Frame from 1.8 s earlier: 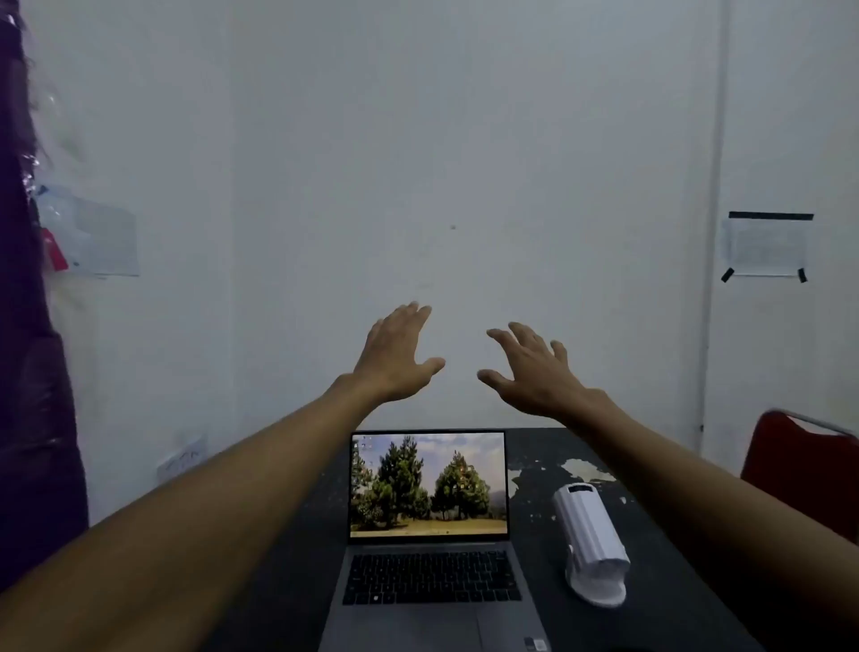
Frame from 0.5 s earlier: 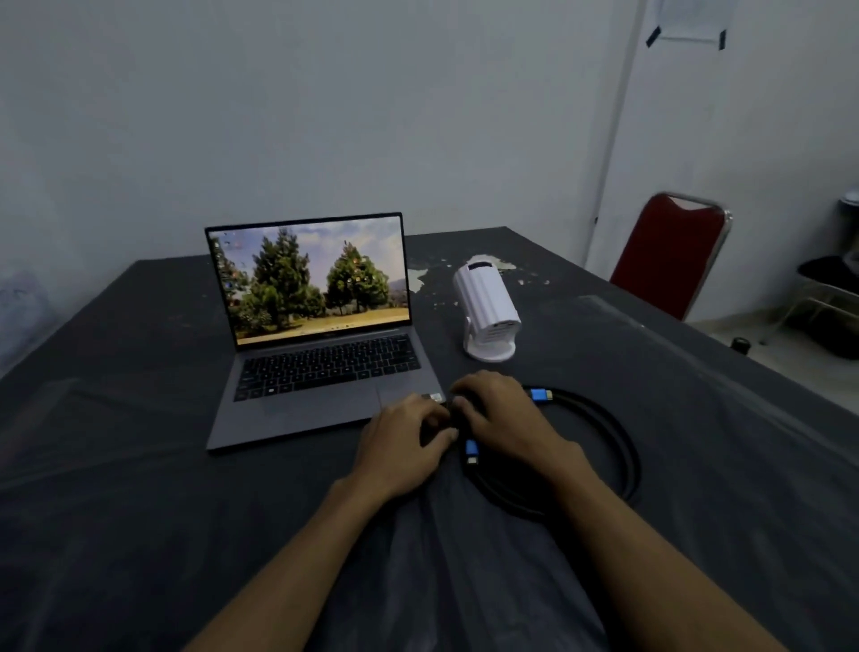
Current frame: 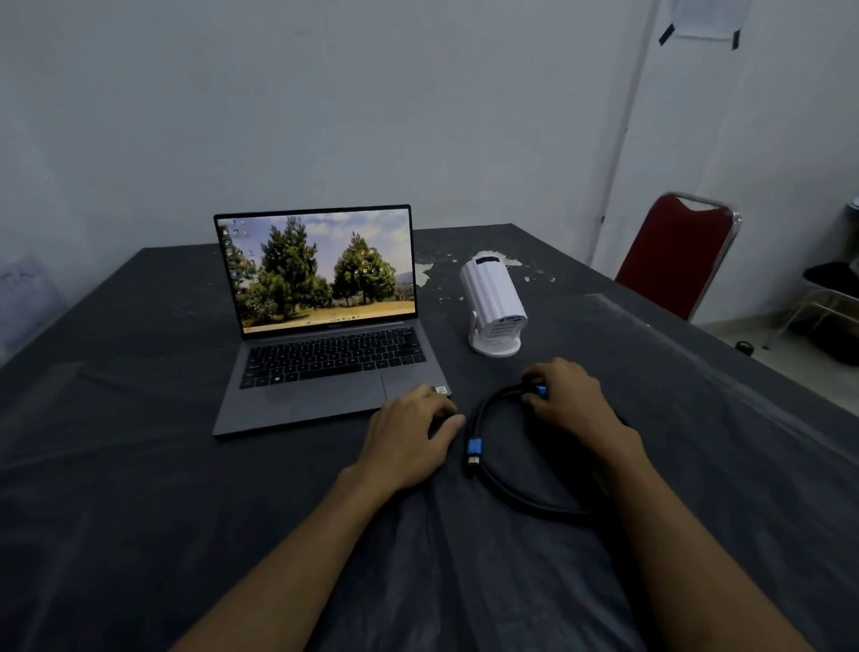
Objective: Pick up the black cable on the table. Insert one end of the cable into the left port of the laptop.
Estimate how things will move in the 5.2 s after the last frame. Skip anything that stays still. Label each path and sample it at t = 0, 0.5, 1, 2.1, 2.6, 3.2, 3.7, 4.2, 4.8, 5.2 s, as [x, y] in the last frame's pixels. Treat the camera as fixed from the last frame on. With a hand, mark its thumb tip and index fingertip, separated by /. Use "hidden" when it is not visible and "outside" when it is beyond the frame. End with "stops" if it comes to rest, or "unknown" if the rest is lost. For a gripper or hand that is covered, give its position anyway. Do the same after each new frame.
black cable with blue connectors: [544, 454] [528, 451] [493, 427] [421, 345] [391, 344] [205, 308] [34, 301] [84, 360] [91, 365] [105, 348]
left hand: [462, 410]/[458, 411] [446, 397]/[450, 400] [424, 371]/[433, 380] [387, 280]/[373, 313] [374, 268]/[389, 309] [92, 253]/[120, 289] outside [69, 390]/[90, 388] [117, 390]/[121, 399] [229, 379]/[211, 379]
right hand: [528, 396]/[524, 383] [518, 380]/[525, 372] [532, 364]/[528, 340] [447, 352]/[443, 310] [396, 385]/[392, 345] [351, 361]/[340, 380] [145, 329]/[148, 327] [198, 360]/[194, 358] [172, 405]/[193, 389] [210, 359]/[211, 349]

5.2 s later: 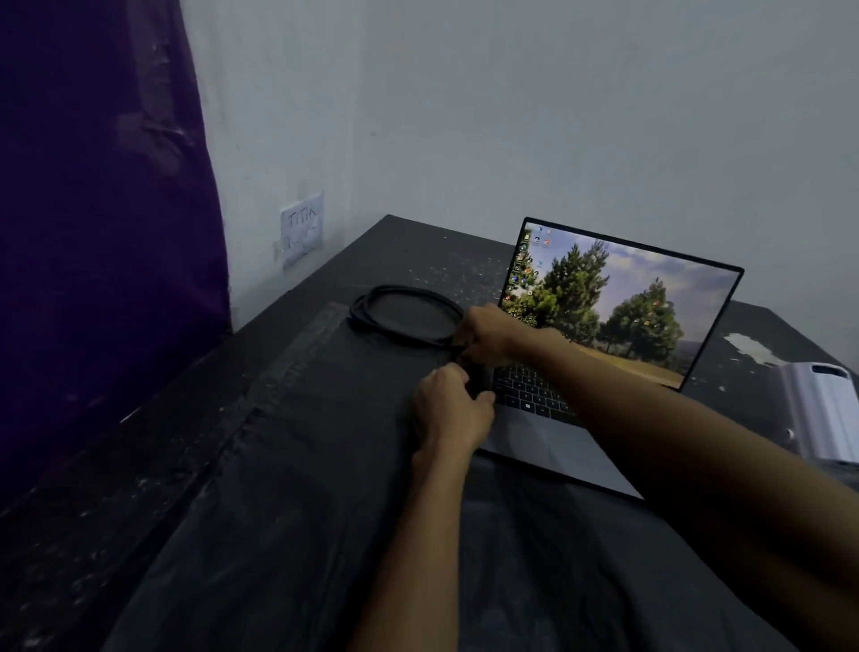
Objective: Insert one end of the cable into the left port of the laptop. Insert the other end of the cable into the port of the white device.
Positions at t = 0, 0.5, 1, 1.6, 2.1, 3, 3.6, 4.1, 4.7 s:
black cable with blue connectors: [408, 317] [408, 318] [409, 317] [409, 318] [410, 318] [408, 316] [406, 312] [407, 304] [449, 276]
left hand: [493, 391]/[469, 380] [504, 398]/[483, 378] [505, 396]/[484, 376] [504, 395]/[486, 379] [503, 396]/[483, 379] [497, 391]/[479, 383] [494, 390]/[480, 383] [492, 385]/[476, 377] [486, 344]/[434, 309]
right hand: [462, 355]/[462, 343] [460, 360]/[466, 351] [456, 363]/[473, 358] [460, 371]/[468, 357] [457, 367]/[471, 357] [457, 361]/[475, 356] [454, 334]/[468, 339] [442, 311]/[438, 308] [483, 274]/[471, 245]

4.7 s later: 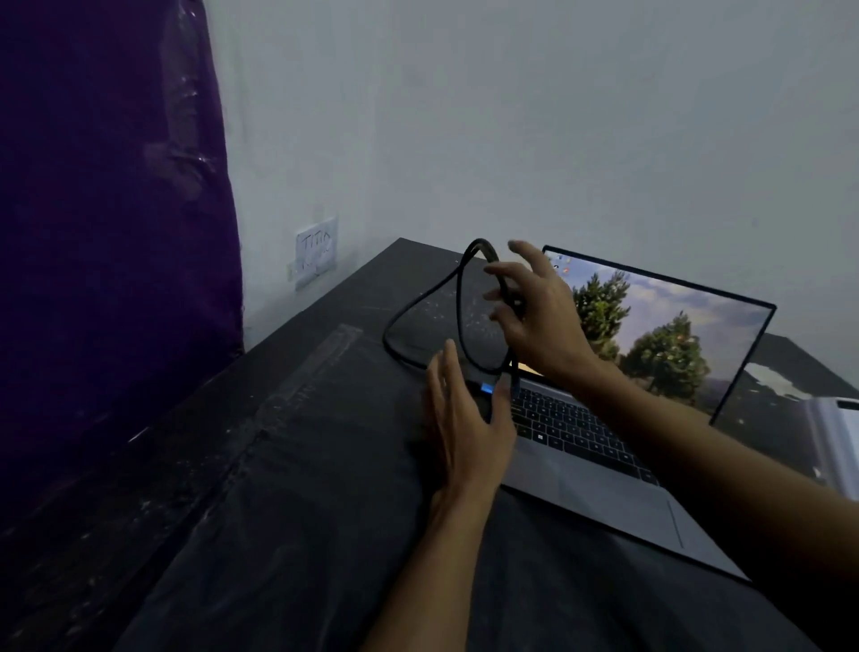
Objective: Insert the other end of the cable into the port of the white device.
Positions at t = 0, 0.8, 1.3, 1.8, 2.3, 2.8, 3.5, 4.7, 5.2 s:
black cable with blue connectors: [467, 307] [583, 306] [621, 271] [643, 271] [583, 304] [612, 305] [681, 337] outside outside
left hand: [505, 377]/[451, 339] [603, 370]/[609, 378] [597, 321]/[612, 321] [651, 288]/[632, 331] [592, 293]/[632, 298] [554, 294]/[572, 312] [523, 341]/[537, 314] [842, 544]/outside outside
right hand: [502, 305]/[490, 276] [612, 316]/[605, 284] [699, 282]/[689, 262] [722, 302]/[729, 281] [631, 374]/[619, 334] [696, 299]/[668, 304] [768, 279]/[778, 270] outside outside

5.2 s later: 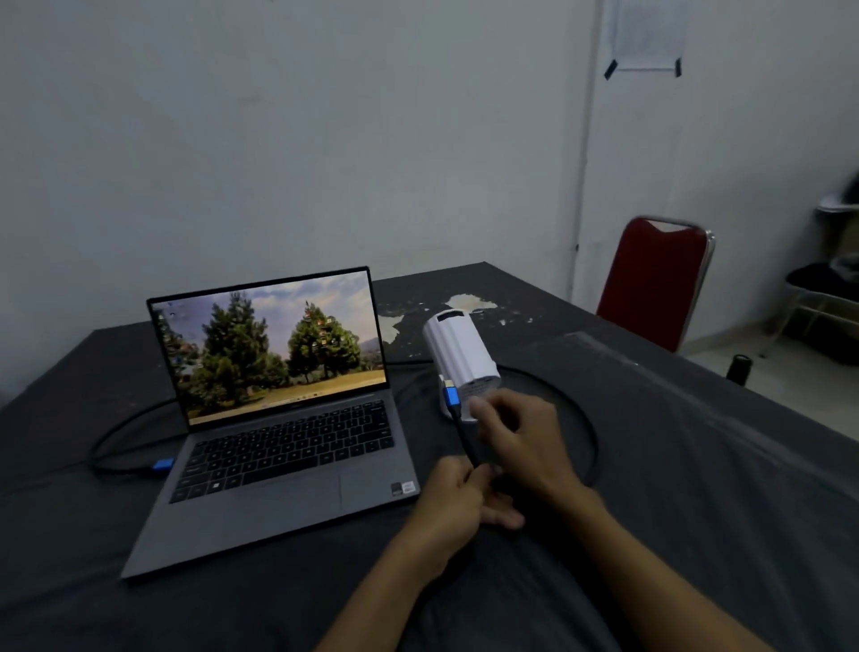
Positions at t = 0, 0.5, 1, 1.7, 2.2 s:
left hand: [488, 462]/[505, 477] [464, 446]/[470, 440] [487, 338]/[453, 357] [486, 347]/[438, 357] [484, 346]/[440, 362]
right hand: [474, 399]/[478, 423] [488, 407]/[488, 431] [494, 410]/[498, 434] [490, 394]/[496, 416] [488, 392]/[486, 411]

